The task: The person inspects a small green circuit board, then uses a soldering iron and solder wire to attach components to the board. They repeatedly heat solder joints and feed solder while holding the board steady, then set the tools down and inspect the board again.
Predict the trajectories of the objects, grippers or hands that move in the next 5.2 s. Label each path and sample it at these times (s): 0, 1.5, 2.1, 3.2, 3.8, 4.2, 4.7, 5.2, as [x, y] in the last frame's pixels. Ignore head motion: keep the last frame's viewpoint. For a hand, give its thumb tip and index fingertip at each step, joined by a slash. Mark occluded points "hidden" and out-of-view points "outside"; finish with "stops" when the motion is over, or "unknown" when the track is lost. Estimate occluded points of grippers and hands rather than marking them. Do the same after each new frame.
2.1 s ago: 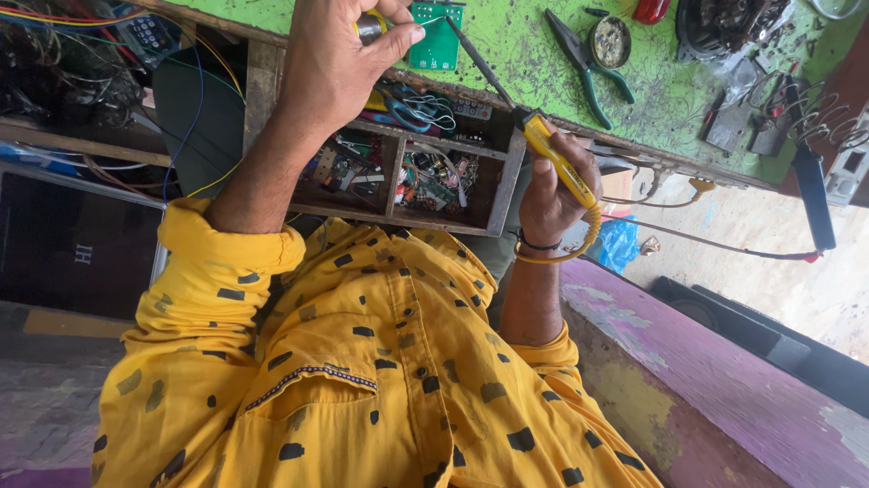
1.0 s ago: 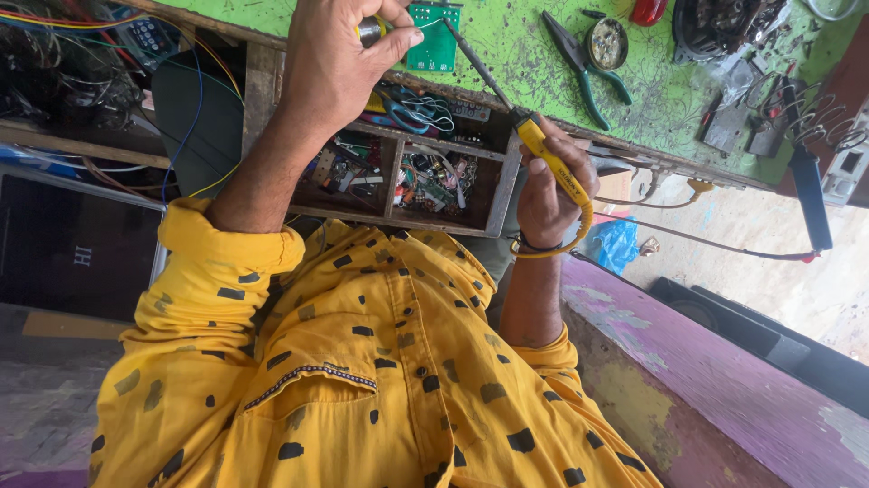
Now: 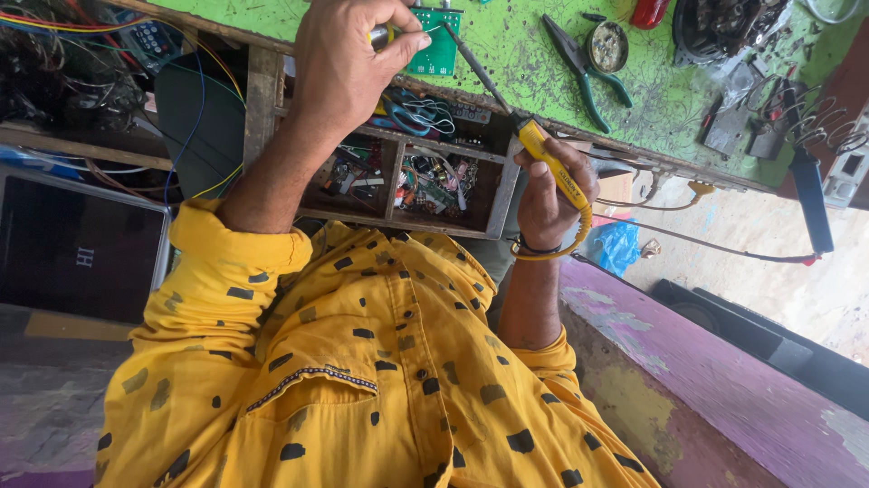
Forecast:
yellow soldering iron: [532, 137] [534, 139] [530, 141] [541, 150] [547, 149] [538, 146] [528, 136] [531, 134]
yellow spool of solder wire: [382, 37] [391, 47] [393, 47] [373, 54] [342, 52] [359, 61] [379, 46] [383, 45]
left hand: [420, 42]/[408, 36] [422, 45]/[415, 39] [425, 43]/[416, 41] [409, 34]/[400, 34] [368, 32]/[356, 27] [386, 55]/[370, 53] [416, 39]/[405, 37] [416, 38]/[406, 35]
right hand: [540, 165]/[548, 144] [546, 168]/[551, 147] [539, 168]/[547, 151] [552, 179]/[559, 157] [557, 179]/[567, 156] [549, 175]/[558, 155] [536, 164]/[545, 144] [543, 162]/[547, 139]

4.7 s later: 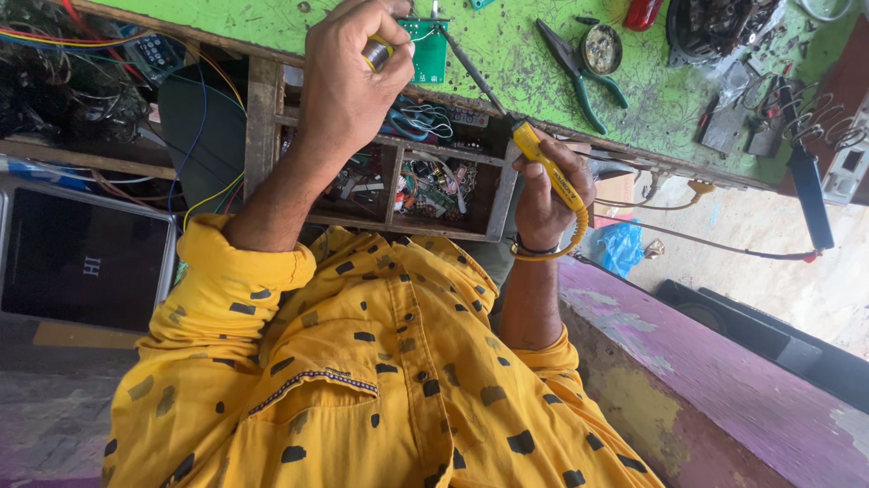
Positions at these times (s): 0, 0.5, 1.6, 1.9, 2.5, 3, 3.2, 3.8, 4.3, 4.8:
yellow soldering iron: [525, 138] [529, 137] [527, 136] [525, 137] [528, 136] [526, 136] [526, 137] [525, 137] [543, 140] [524, 137]
yellow spool of solder wire: [376, 53] [380, 53] [386, 55] [388, 56] [391, 57] stops
left hand: [412, 45]/[402, 43] [412, 44]/[402, 42] [414, 51]/[405, 48] [413, 50]/[405, 50] [414, 48]/[405, 48] [410, 51]/[404, 52] [413, 51]/[404, 54] [415, 48]/[409, 49] [405, 51]/[399, 62] [407, 50]/[398, 61]
right hand: [534, 166]/[543, 146] [541, 164]/[545, 142] [541, 165]/[545, 143] [540, 164]/[544, 143] [543, 164]/[546, 142] [541, 164]/[545, 141] [542, 163]/[544, 141] [541, 166]/[544, 143] [558, 167]/[562, 145] [541, 165]/[543, 142]

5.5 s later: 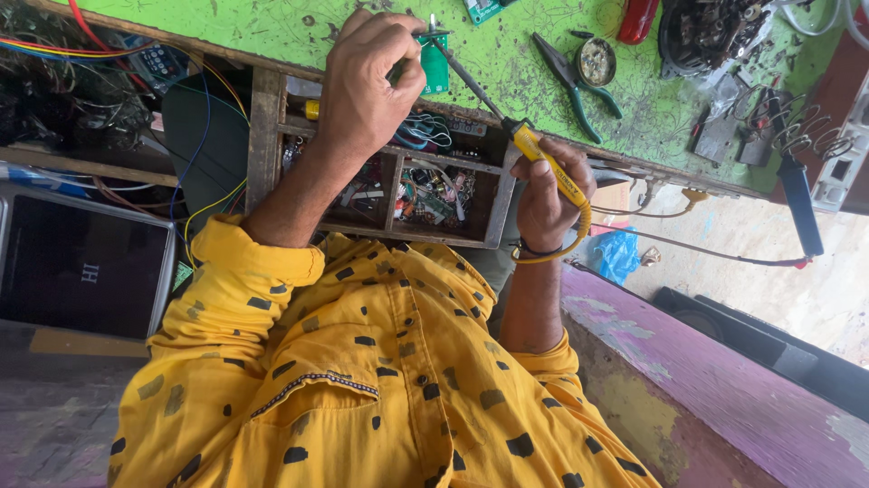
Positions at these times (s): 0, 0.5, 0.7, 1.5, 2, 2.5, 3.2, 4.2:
yellow soldering iron: [525, 141] [526, 140] [524, 142] [773, 233] [845, 268] outside hidden [845, 191]
yellow spool of solder wire: [395, 73] [397, 73] [397, 74] [335, 12] outside [293, 14] [290, 9] outside
small green circuit board: [433, 64] [434, 64] [434, 65] [406, 64] [406, 64] [406, 64] [406, 64] [476, 33]
left hand: [411, 57]/[401, 73] [410, 57]/[403, 72] [412, 56]/[403, 72] [327, 9]/outside [311, 12]/outside [312, 32]/outside [310, 9]/outside [344, 16]/outside
right hand: [543, 164]/[545, 144] [542, 164]/[543, 144] [541, 164]/[542, 144] [792, 283]/[762, 260] outside/[845, 282] outside unknown

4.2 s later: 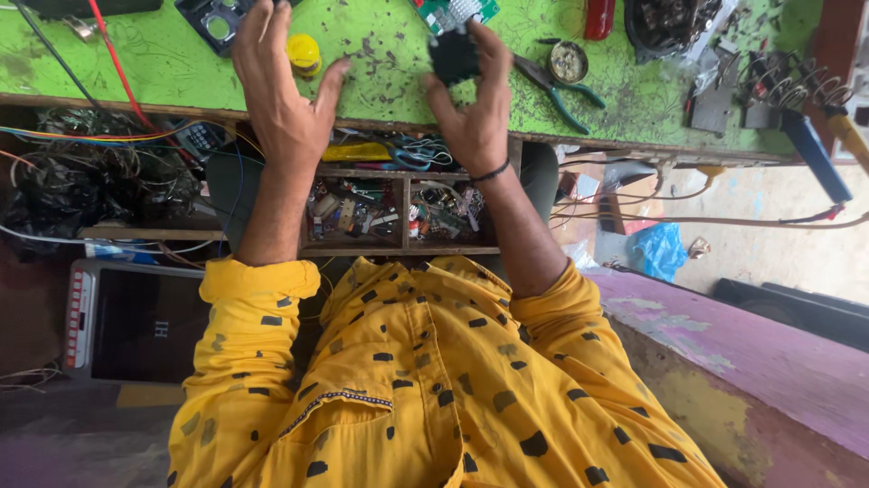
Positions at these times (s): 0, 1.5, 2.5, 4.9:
small green circuit board: [454, 56] [445, 161] [413, 108] hidden
left hand: [342, 66]/[285, 21] [423, 163]/[417, 125] [410, 136]/[407, 131] [383, 35]/[380, 23]
right hand: [431, 76]/[472, 28] [424, 191]/[466, 124] [424, 166]/[441, 126] [455, 146]/[468, 144]

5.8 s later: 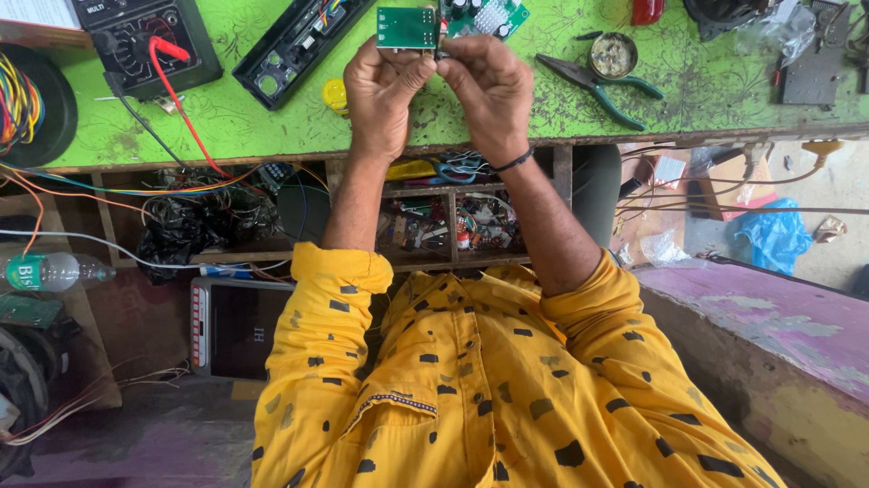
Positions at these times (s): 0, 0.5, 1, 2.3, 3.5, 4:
small green circuit board: [409, 28] [402, 26] [405, 30] [410, 31] [422, 39] [421, 39]
left hand: [426, 65]/[416, 57] [419, 60]/[406, 56] [425, 68]/[410, 62] [429, 68]/[418, 36] [443, 76]/[428, 27] [445, 76]/[429, 28]
right hand: [443, 66]/[446, 50] [432, 64]/[437, 43] [435, 65]/[440, 51] [452, 72]/[447, 50] [453, 64]/[456, 58] [454, 73]/[461, 61]

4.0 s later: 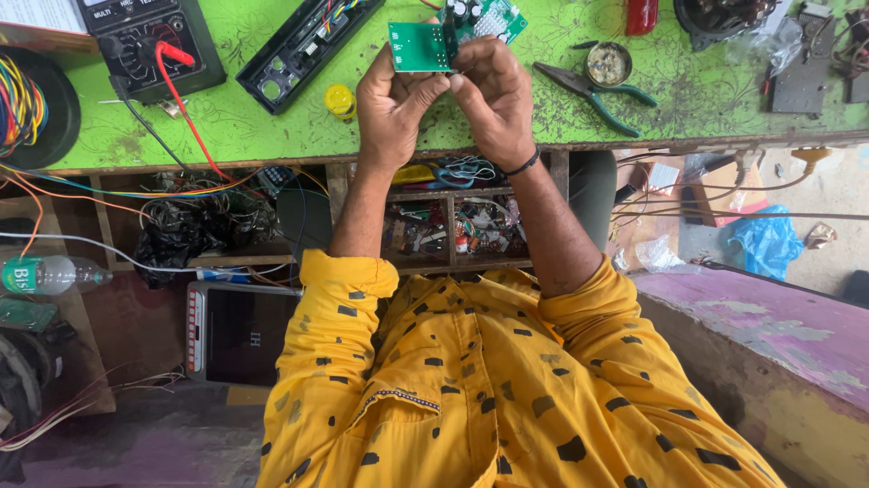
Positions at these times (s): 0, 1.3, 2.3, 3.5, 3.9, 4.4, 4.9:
small green circuit board: [421, 46] [406, 52] [424, 61] [435, 57] [439, 59] [420, 45] [439, 57]
left hand: [444, 83]/[428, 36] [429, 83]/[415, 68] [448, 80]/[432, 46] [462, 77]/[443, 42] [466, 79]/[446, 43] [439, 62]/[424, 31] [457, 80]/[443, 46]
right hand: [453, 80]/[459, 68] [442, 84]/[442, 69] [461, 78]/[458, 66] [472, 72]/[472, 59] [483, 65]/[481, 58] [464, 77]/[464, 57] [471, 76]/[472, 45]

